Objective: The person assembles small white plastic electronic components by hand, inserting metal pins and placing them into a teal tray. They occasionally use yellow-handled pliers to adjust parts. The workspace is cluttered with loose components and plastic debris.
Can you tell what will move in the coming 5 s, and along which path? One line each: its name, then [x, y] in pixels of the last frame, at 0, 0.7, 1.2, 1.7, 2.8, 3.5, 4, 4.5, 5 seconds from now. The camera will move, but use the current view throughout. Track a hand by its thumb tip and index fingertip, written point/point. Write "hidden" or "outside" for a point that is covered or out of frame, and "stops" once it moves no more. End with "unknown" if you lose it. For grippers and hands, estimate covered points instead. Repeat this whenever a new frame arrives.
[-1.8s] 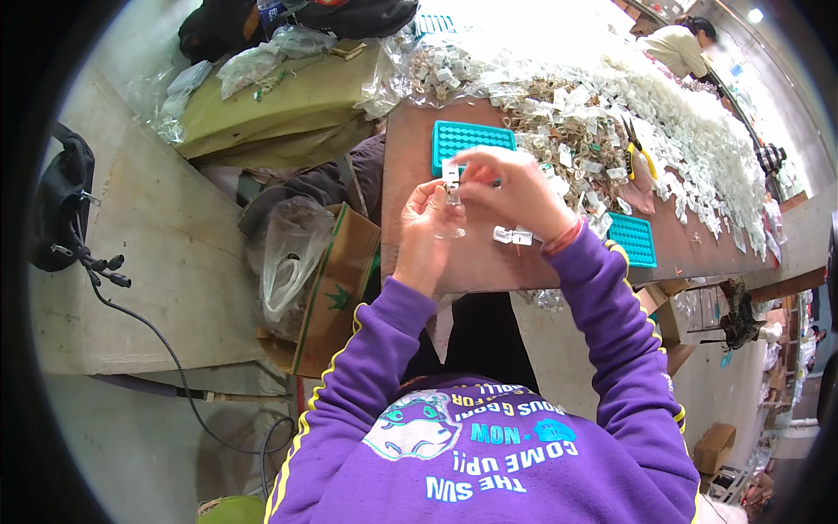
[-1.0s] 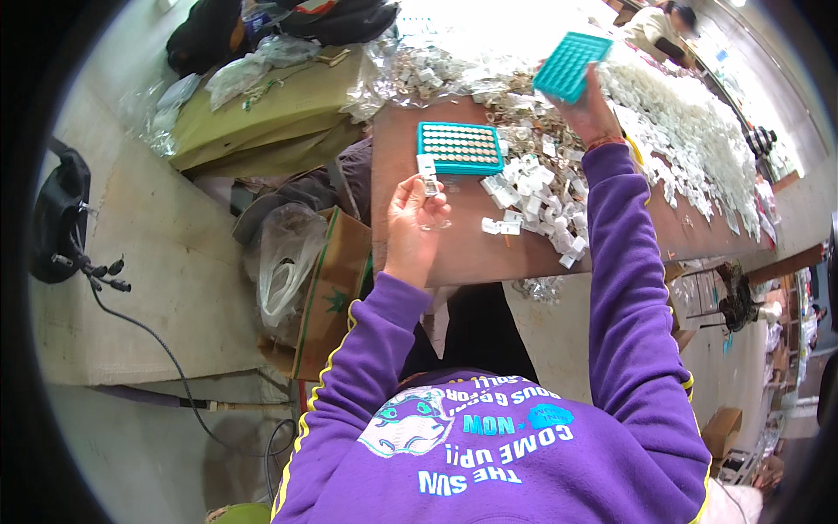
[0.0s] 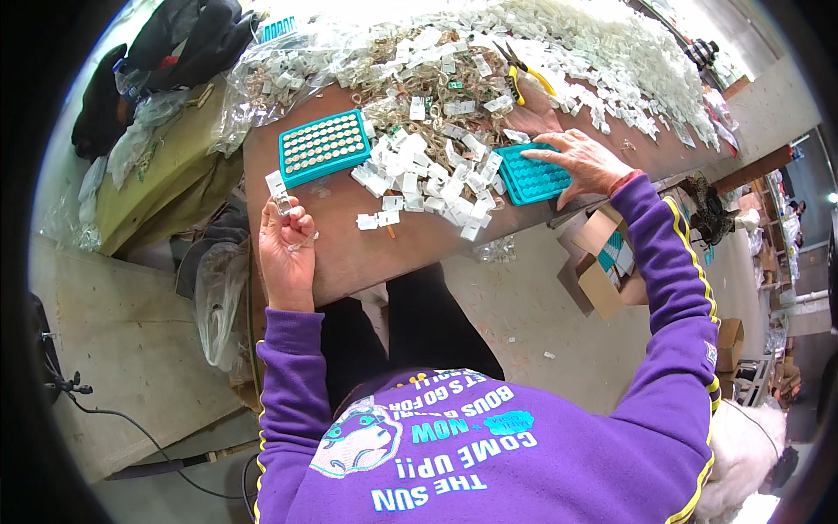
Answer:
white plastic light module with coiled wire: [279, 194] [286, 193] [291, 190] [296, 189] [300, 181] [303, 188] [306, 196] [291, 193] [316, 211]
left hand: [266, 207]/[276, 195] [272, 206]/[283, 195] [276, 203]/[285, 192] [284, 196]/[293, 189] [287, 194]/[296, 185] [294, 193]/[301, 186] [294, 194]/[304, 186] [284, 195]/[290, 189] [296, 216]/[310, 204]
right hand: [563, 203]/[526, 152] [535, 200]/[518, 164] [531, 198]/[515, 151] [359, 102]/[356, 101] [354, 110]/[351, 104] [310, 186]/[304, 181] [301, 191]/[295, 183] [302, 210]/[278, 201] [314, 201]/[315, 187]

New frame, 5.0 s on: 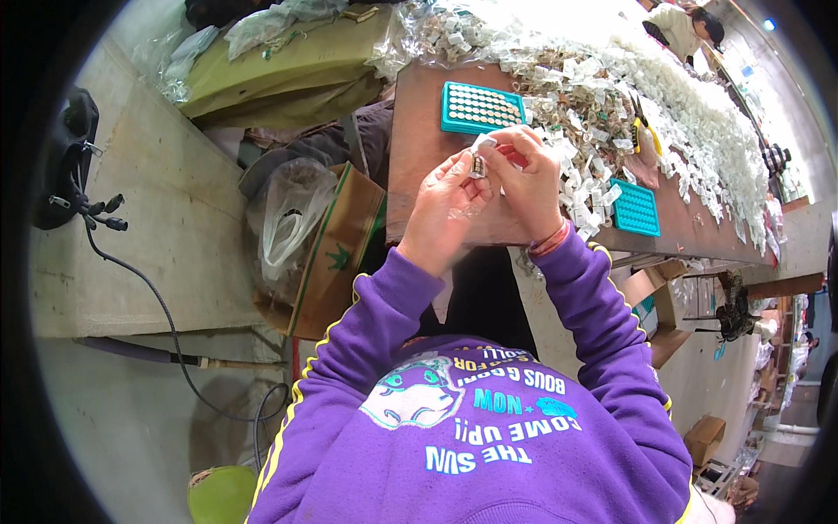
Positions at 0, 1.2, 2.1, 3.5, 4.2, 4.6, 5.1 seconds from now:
white plastic light module with coiled wire: [481, 160] [480, 177] [478, 184] [458, 152] [471, 162] stops
left hand: [462, 155]/[477, 151] [459, 166]/[472, 159] [464, 181]/[478, 170] [445, 156]/[451, 143] [455, 156]/[468, 146] [458, 158]/[471, 150] [464, 158]/[478, 151]
right hand: [484, 151]/[486, 140] [484, 188]/[478, 161] [484, 191]/[484, 173] [486, 152]/[484, 145] [491, 157]/[482, 151] [490, 160]/[475, 143] [493, 161]/[493, 149]

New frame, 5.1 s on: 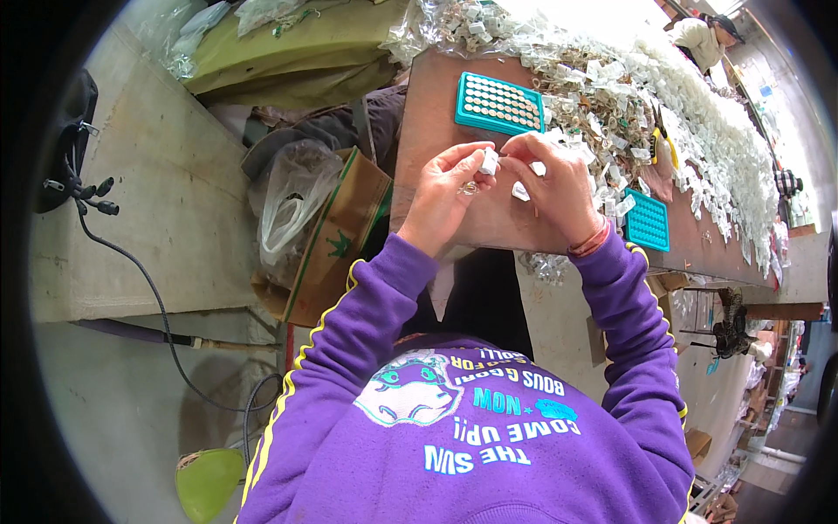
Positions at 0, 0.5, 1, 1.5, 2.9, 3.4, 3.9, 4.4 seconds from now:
white hinged plastic casing: hidden hidden hidden hidden [448, 176] [500, 200] [450, 161] [452, 176]
small green circuit board with coiled wire: hidden hidden hidden hidden [630, 153] [515, 188] [492, 171] [496, 183]
left hand: [478, 154]/[492, 148] [478, 154]/[492, 148] [508, 72]/[521, 37] [575, 113]/[573, 103] [443, 143]/[454, 145] [519, 193]/[524, 171] [487, 164]/[491, 151] [487, 176]/[490, 163]
right hand: [507, 160]/[509, 148] [504, 163]/[503, 155] [582, 237]/[574, 230] [585, 246]/[579, 239] [630, 150]/[628, 147] [536, 174]/[534, 167] [533, 169]/[519, 164] [518, 195]/[502, 198]

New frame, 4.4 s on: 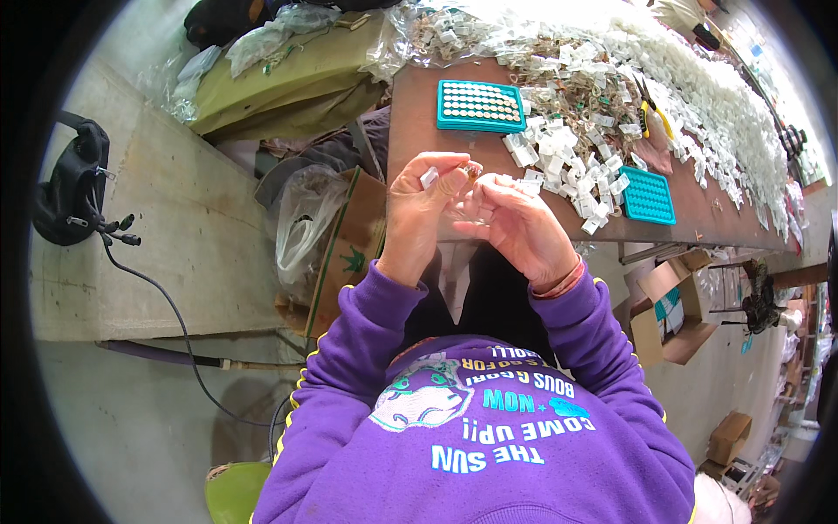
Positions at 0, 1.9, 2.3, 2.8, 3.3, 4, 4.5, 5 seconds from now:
white hinged plastic casing: [429, 177] [447, 185] [439, 184] [448, 188] [446, 187] [435, 187] [445, 198] [442, 194]
small green circuit board with coiled wire: [471, 177] [491, 196] [486, 190] [491, 203] [490, 201] [481, 192] [485, 188] [486, 197]
left hand: [462, 172]/[465, 160] [475, 181]/[485, 178] [477, 180]/[474, 171] [485, 187]/[480, 177] [483, 186]/[480, 179] [464, 179]/[472, 173] [473, 188]/[472, 180] [449, 192]/[462, 171]
right hand: [494, 185]/[480, 190] [502, 205]/[490, 213] [498, 209]/[495, 205] [494, 209]/[488, 207] [493, 209]/[492, 205] [497, 220]/[486, 225] [488, 200]/[492, 185] [502, 191]/[486, 189]

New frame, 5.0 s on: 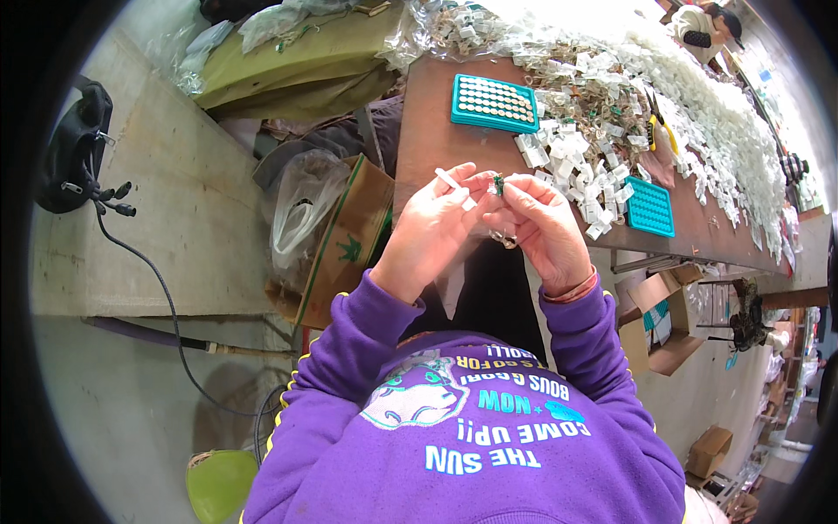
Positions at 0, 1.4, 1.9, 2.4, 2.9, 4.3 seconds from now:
white hinged plastic casing: [454, 187] [502, 188] [503, 197] [506, 205] [505, 208] [499, 210]
small green circuit board with coiled wire: [499, 194] [504, 214] [505, 223] [504, 228] [503, 229] [501, 239]
left hand: [462, 186]/[476, 166] [500, 213]/[489, 199] [500, 213]/[493, 202] [502, 216]/[496, 207] [498, 216]/[497, 208] [492, 209]/[490, 208]
right hand: [516, 189]/[500, 186] [514, 211]/[507, 210] [514, 206]/[505, 215] [516, 214]/[502, 220] [514, 217]/[503, 224] [509, 235]/[508, 242]

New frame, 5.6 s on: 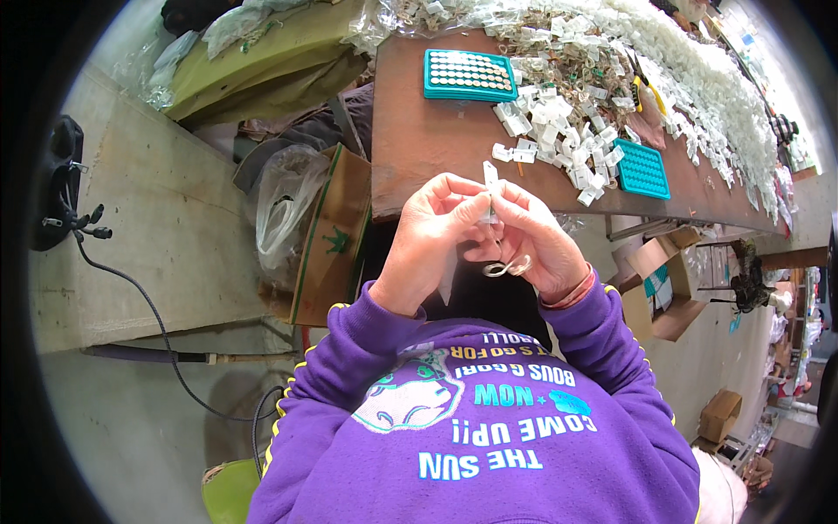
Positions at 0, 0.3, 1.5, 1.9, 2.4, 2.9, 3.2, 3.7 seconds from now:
white hinged plastic casing: [492, 189] [494, 192] [482, 186] [485, 190] [492, 188] [482, 182] [473, 183] [472, 182]
left hand: [479, 195]/[484, 192] [478, 197]/[485, 196] [483, 201]/[485, 188] [488, 200]/[484, 188] [478, 195]/[489, 190] [476, 188]/[472, 186] [471, 188]/[466, 188] [469, 191]/[460, 187]
right hand: [500, 193]/[487, 205] [501, 195]/[482, 200] [500, 194]/[503, 194] [500, 195]/[502, 195] [510, 195]/[502, 193] [492, 216]/[498, 219] [485, 223]/[485, 224] [489, 218]/[489, 221]

